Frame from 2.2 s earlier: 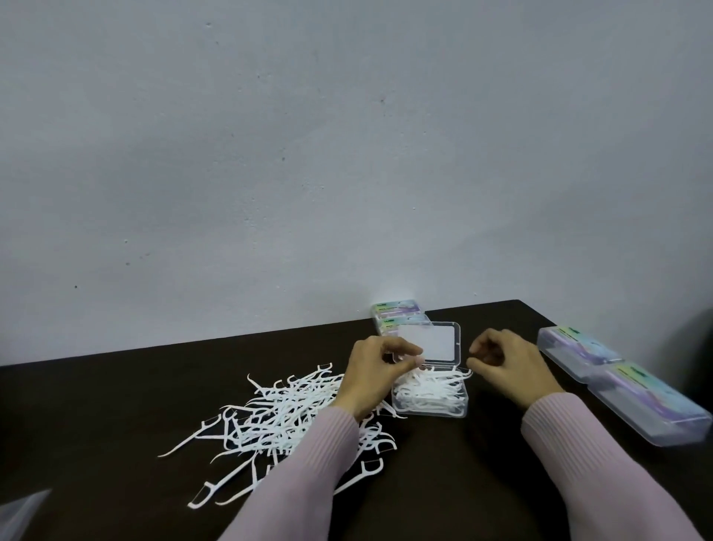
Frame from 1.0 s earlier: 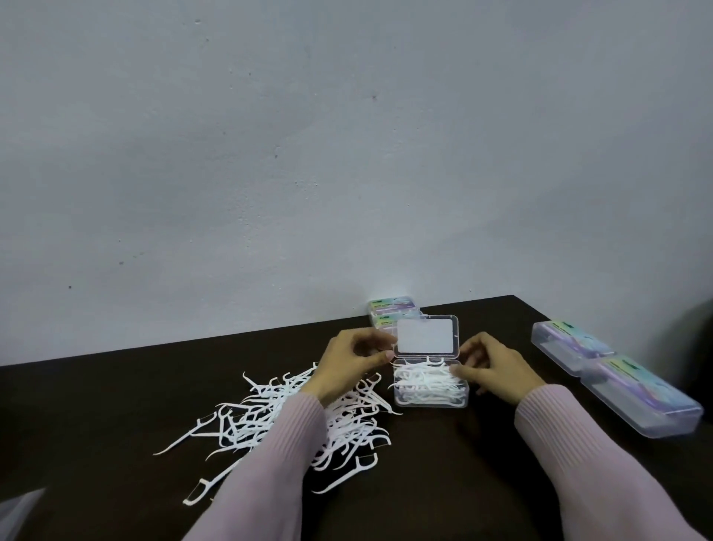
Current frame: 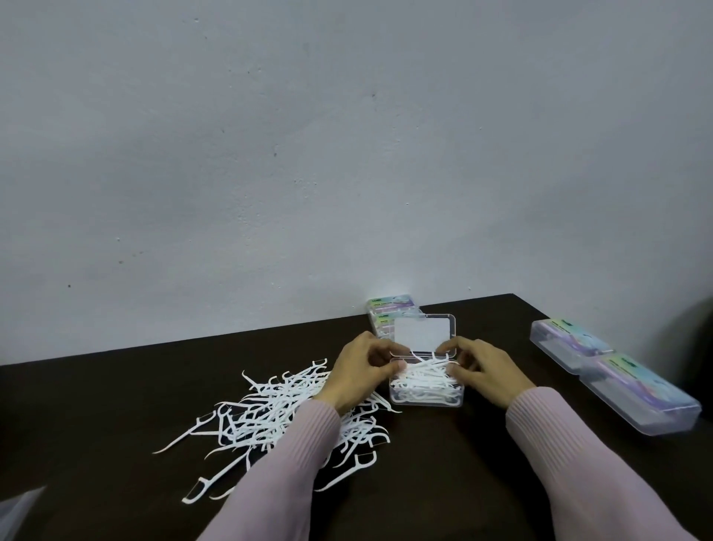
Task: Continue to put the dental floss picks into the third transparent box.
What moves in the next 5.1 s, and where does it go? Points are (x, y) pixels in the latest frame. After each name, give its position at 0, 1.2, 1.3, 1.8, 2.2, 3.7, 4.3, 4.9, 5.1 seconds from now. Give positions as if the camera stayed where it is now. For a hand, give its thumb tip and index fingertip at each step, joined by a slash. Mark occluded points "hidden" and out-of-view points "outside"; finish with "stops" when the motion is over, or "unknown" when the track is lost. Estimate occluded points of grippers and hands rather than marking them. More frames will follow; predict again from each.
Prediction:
bunch of white floss picks: hidden hidden hidden hidden hidden (301, 411) (314, 374) (404, 349) (407, 347)
left hand: (407, 360)/(411, 347) (395, 350)/(403, 345) (395, 357)/(402, 351) (397, 360)/(400, 346) (388, 349)/(392, 338) (272, 417)/(279, 407) (279, 376)/(284, 367) (388, 348)/(388, 337) (393, 347)/(394, 335)
right hand: (443, 365)/(435, 351) (445, 367)/(449, 366) (444, 368)/(450, 367) (446, 361)/(449, 365) (437, 355)/(441, 357) (325, 397)/(324, 385) (355, 370)/(343, 359) (427, 354)/(415, 346) (429, 349)/(419, 340)

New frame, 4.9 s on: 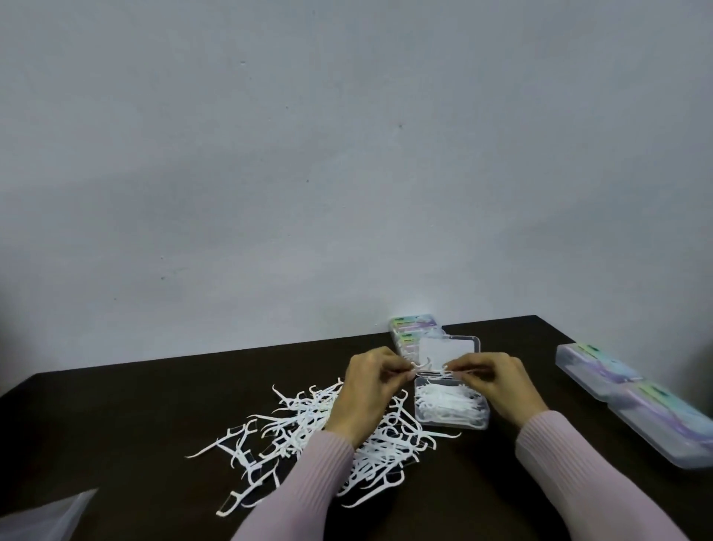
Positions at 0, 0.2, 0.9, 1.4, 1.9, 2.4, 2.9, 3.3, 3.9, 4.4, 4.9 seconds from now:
bunch of white floss picks: (430, 369) (433, 367) (452, 393) (451, 389) (450, 391) hidden hidden hidden hidden hidden hidden
left hand: (415, 368)/(414, 357) (419, 367)/(419, 355) (437, 370)/(440, 353) (423, 384)/(430, 374) (407, 359)/(413, 354) (405, 342)/(416, 347) (421, 355)/(416, 351) (416, 357)/(412, 354) (420, 363)/(412, 356) (411, 357)/(413, 359) (376, 438)/(379, 412)
right hand: (452, 375)/(440, 366) (453, 370)/(444, 360) (480, 406)/(479, 390) (474, 383)/(466, 377) (475, 377)/(469, 374) (487, 343)/(472, 360) (487, 368)/(473, 363) (479, 367)/(474, 363) (480, 370)/(484, 364) (476, 360)/(481, 372) (475, 352)/(473, 375)

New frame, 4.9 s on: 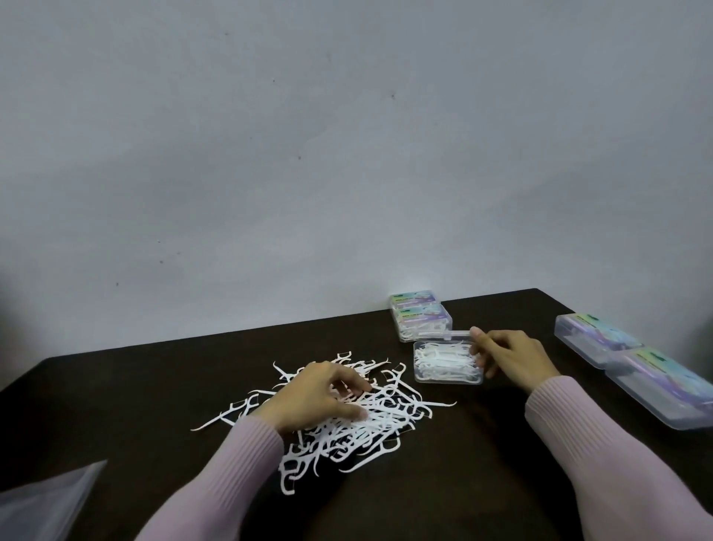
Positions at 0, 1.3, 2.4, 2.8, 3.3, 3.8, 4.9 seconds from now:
small bunch of white floss picks: (368, 398) (405, 357) (449, 312) (417, 301) (460, 334) (458, 346) (451, 352)
left hand: (371, 411)/(374, 386) (397, 363)/(398, 358) (435, 324)/(433, 317) (411, 316)/(407, 309) (448, 338)/(450, 332) (447, 352)/(449, 328) (436, 360)/(439, 348)
right hand: (470, 325)/(468, 348) (468, 327)/(463, 330) (461, 330)/(463, 331) (458, 347)/(450, 334) (486, 339)/(477, 330) (478, 349)/(479, 337) (470, 347)/(463, 338)

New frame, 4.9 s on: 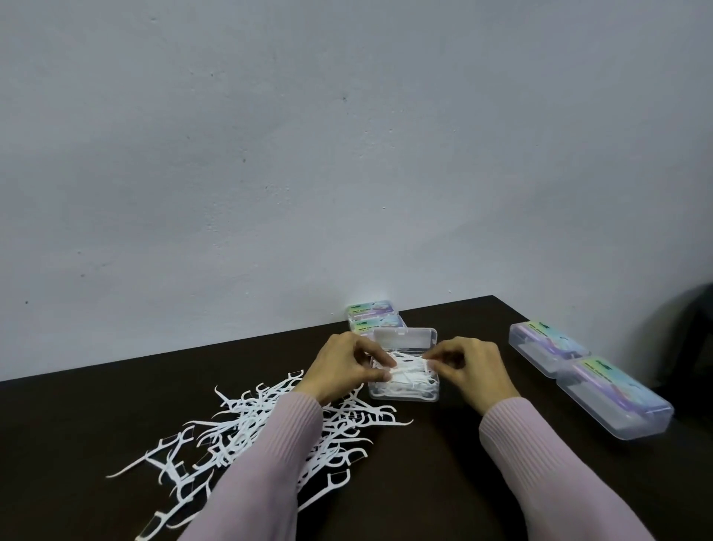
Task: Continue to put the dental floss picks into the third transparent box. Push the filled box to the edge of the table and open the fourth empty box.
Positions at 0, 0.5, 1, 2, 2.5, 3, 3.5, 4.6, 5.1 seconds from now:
clear plastic floss box with hinged lid: (405, 369) (405, 369) (406, 367) (403, 366) (409, 373) (409, 372) (418, 360) (418, 306) (420, 306)
left hand: (393, 375)/(397, 362) (401, 381)/(390, 361) (409, 383)/(393, 367) (365, 326)/(385, 327) (390, 364)/(390, 344) (391, 376)/(387, 347) (396, 362)/(396, 328) (362, 316)/(370, 302) (410, 327)/(422, 311)
right hand: (428, 360)/(421, 350) (424, 359)/(418, 349) (401, 385)/(422, 376) (437, 330)/(427, 333) (431, 356)/(427, 344) (433, 365)/(427, 342) (418, 361)/(437, 332) (420, 311)/(447, 299) (497, 330)/(509, 303)

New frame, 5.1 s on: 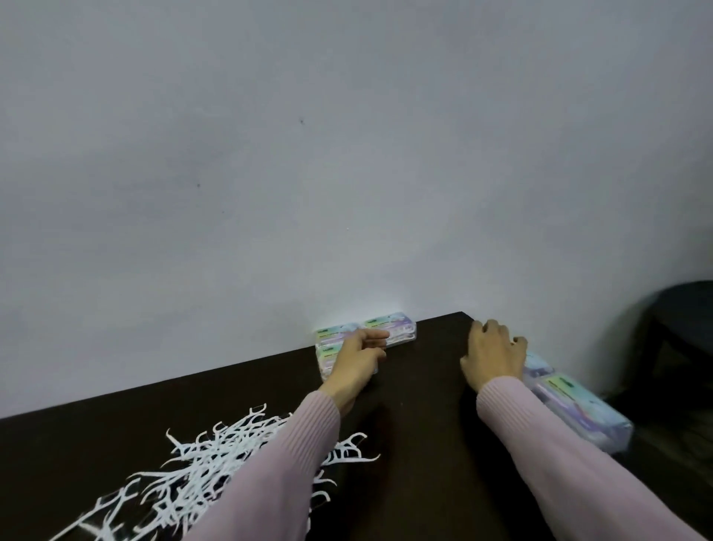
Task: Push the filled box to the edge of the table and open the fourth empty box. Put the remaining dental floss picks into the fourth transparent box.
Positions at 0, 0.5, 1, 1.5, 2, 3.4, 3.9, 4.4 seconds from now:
clear plastic floss box with hinged lid: (524, 366) (435, 369) (388, 379) (389, 372) (386, 375) (391, 391) stops
bunch of white floss picks: hidden hidden hidden hidden hidden (249, 503) (238, 495) (240, 470)
left hand: (377, 352)/(389, 335) (372, 372)/(386, 354) (370, 393)/(374, 363) (369, 408)/(368, 383) (340, 367)/(343, 326) outside/(230, 465) (239, 516)/(209, 483) (205, 493)/(206, 493)
right hand: (466, 350)/(477, 321) (425, 384)/(430, 332) (373, 394)/(384, 349) (365, 396)/(397, 340) (386, 404)/(399, 336) (301, 475)/(288, 453) (253, 490)/(274, 451) (271, 452)/(272, 430)

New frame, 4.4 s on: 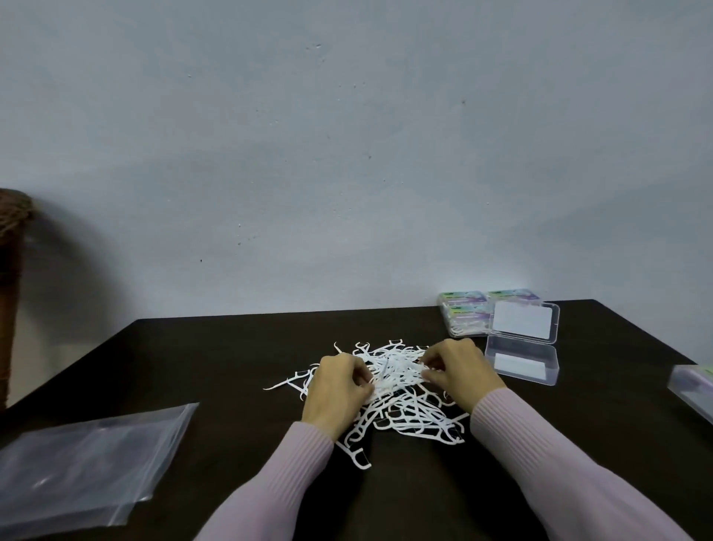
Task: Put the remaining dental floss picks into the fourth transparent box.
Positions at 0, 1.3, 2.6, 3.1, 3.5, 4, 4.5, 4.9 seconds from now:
bunch of white floss picks: (397, 373) (506, 324) (522, 351) (513, 361) (514, 366) (511, 366) (520, 365) (520, 365)
left hand: (371, 382)/(372, 382) (475, 325)/(473, 318) (509, 340)/(515, 331) (492, 344)/(499, 335) (503, 350)/(500, 342) (484, 335)/(497, 334) (438, 364)/(452, 360) (382, 388)/(379, 371)
right hand: (418, 367)/(417, 353) (544, 331)/(544, 317) (548, 344)/(543, 333) (531, 352)/(525, 350) (526, 355)/(506, 350) (521, 350)/(498, 342) (457, 391)/(446, 364) (422, 427)/(418, 385)

